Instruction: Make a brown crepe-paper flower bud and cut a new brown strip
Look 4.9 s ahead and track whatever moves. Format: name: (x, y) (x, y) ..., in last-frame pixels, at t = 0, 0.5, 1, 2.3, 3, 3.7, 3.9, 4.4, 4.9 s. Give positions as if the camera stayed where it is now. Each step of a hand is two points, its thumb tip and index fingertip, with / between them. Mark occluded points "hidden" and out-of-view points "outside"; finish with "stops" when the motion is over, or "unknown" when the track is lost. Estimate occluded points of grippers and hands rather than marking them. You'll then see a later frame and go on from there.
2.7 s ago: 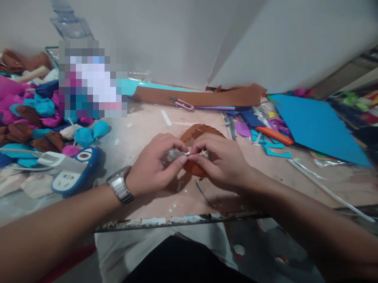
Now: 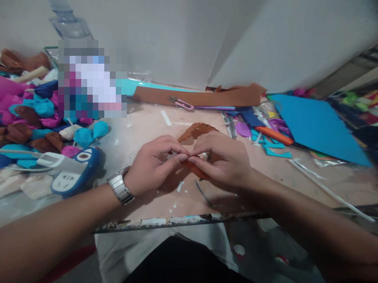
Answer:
crinkled brown crepe-paper strip: (198, 169) (197, 161) (196, 167) (193, 165) (193, 168) (193, 168) (193, 167) (194, 166) (186, 158)
left hand: (190, 156)/(190, 157) (190, 157)/(183, 155) (188, 163)/(188, 161) (190, 159)/(191, 154) (189, 159)/(189, 157) (187, 154)/(187, 158) (187, 154)/(189, 155) (190, 159)/(190, 156) (189, 164)/(187, 164)

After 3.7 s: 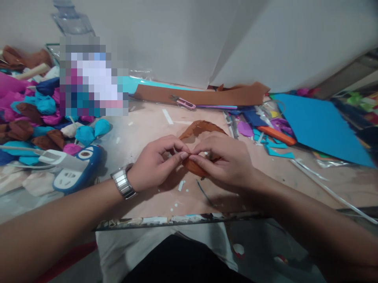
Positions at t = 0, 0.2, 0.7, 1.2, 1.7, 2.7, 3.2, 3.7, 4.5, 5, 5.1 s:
crinkled brown crepe-paper strip: (195, 167) (195, 166) (196, 165) (188, 157) (193, 160) (197, 163) (197, 165) (194, 163) (196, 167) stops
left hand: (189, 153)/(189, 157) (189, 153)/(191, 155) (192, 158)/(192, 155) (191, 163)/(188, 163) (185, 158)/(190, 150) (190, 153)/(189, 158) (193, 162)/(191, 161) (185, 166)/(182, 167) (189, 155)/(191, 155) stops

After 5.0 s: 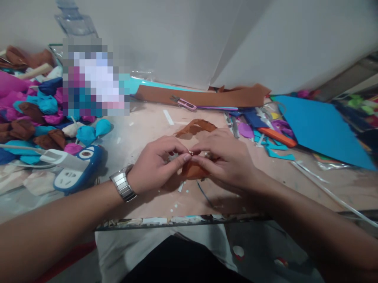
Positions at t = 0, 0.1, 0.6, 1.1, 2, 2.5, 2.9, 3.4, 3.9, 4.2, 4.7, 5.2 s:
left hand: (192, 156)/(191, 159) (191, 155)/(190, 159) (190, 155)/(190, 159) (189, 155)/(190, 154) (194, 165)/(193, 163) (187, 170)/(184, 170) (191, 164)/(188, 164) (187, 165)/(189, 170) (191, 165)/(187, 172) (191, 165)/(186, 173) (191, 166)/(186, 173) (192, 172)/(188, 170)
right hand: (191, 159)/(189, 153) (190, 159)/(190, 153) (191, 156)/(193, 155) (191, 156)/(194, 157) (192, 156)/(195, 157) (193, 155)/(198, 154) (191, 157)/(197, 156) (192, 157)/(198, 156) (190, 160)/(196, 158) (190, 159)/(197, 157) (190, 160)/(197, 157) (192, 157)/(199, 154)

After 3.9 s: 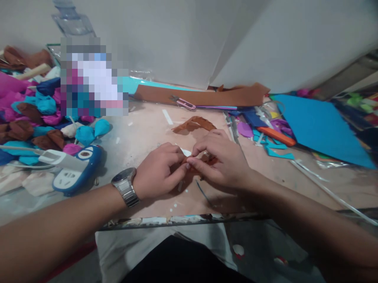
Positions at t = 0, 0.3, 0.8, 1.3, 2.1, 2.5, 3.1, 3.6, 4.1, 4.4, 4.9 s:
crinkled brown crepe-paper strip: (196, 167) (195, 169) (195, 169) (194, 165) (198, 172) (195, 169) (196, 166) (193, 167) (194, 166) (195, 168) (195, 159)
left hand: (190, 164)/(186, 172) (190, 165)/(185, 173) (190, 165)/(185, 173) (191, 172)/(187, 170) (193, 160)/(192, 165) (192, 160)/(191, 164) (192, 158)/(192, 158) (190, 156)/(190, 158) (190, 155)/(191, 158) (191, 154)/(190, 160) (186, 171)/(183, 173)
right hand: (189, 160)/(195, 157) (188, 159)/(196, 157) (189, 160)/(196, 157) (191, 156)/(198, 154) (191, 169)/(195, 160) (192, 163)/(194, 161) (192, 160)/(196, 158) (189, 163)/(195, 159) (192, 159)/(196, 159) (193, 159)/(190, 156) (198, 151)/(199, 151)

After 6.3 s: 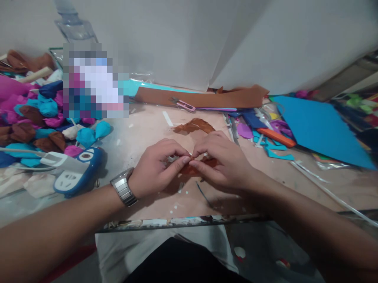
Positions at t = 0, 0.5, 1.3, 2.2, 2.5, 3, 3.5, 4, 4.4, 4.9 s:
crinkled brown crepe-paper strip: (193, 168) (195, 172) (196, 172) (195, 162) (194, 164) (194, 164) (195, 166) (195, 166) (194, 158) (196, 160)
left hand: (190, 158)/(190, 162) (191, 161)/(189, 165) (193, 165)/(191, 169) (190, 164)/(190, 166) (189, 165)/(188, 169) (191, 159)/(190, 159) (192, 159)/(192, 162) (190, 158)/(192, 164) (192, 162)/(191, 159) (190, 156)/(188, 157)

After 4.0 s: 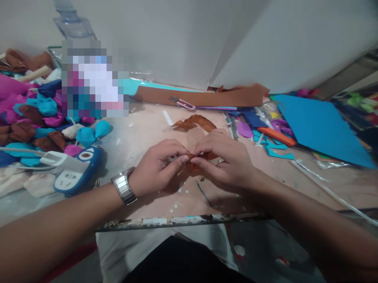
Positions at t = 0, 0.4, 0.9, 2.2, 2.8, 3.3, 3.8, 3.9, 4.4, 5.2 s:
crinkled brown crepe-paper strip: (196, 165) (194, 157) (197, 159) (193, 159) (196, 167) (192, 169) (192, 167) (193, 167) (189, 168) (186, 158)
left hand: (190, 157)/(193, 163) (192, 161)/(191, 158) (190, 155)/(189, 156) (186, 170)/(189, 169) (191, 160)/(192, 161) (190, 155)/(191, 159) (190, 156)/(194, 160) (190, 156)/(196, 161) (192, 157)/(195, 162) (192, 166)/(196, 155)

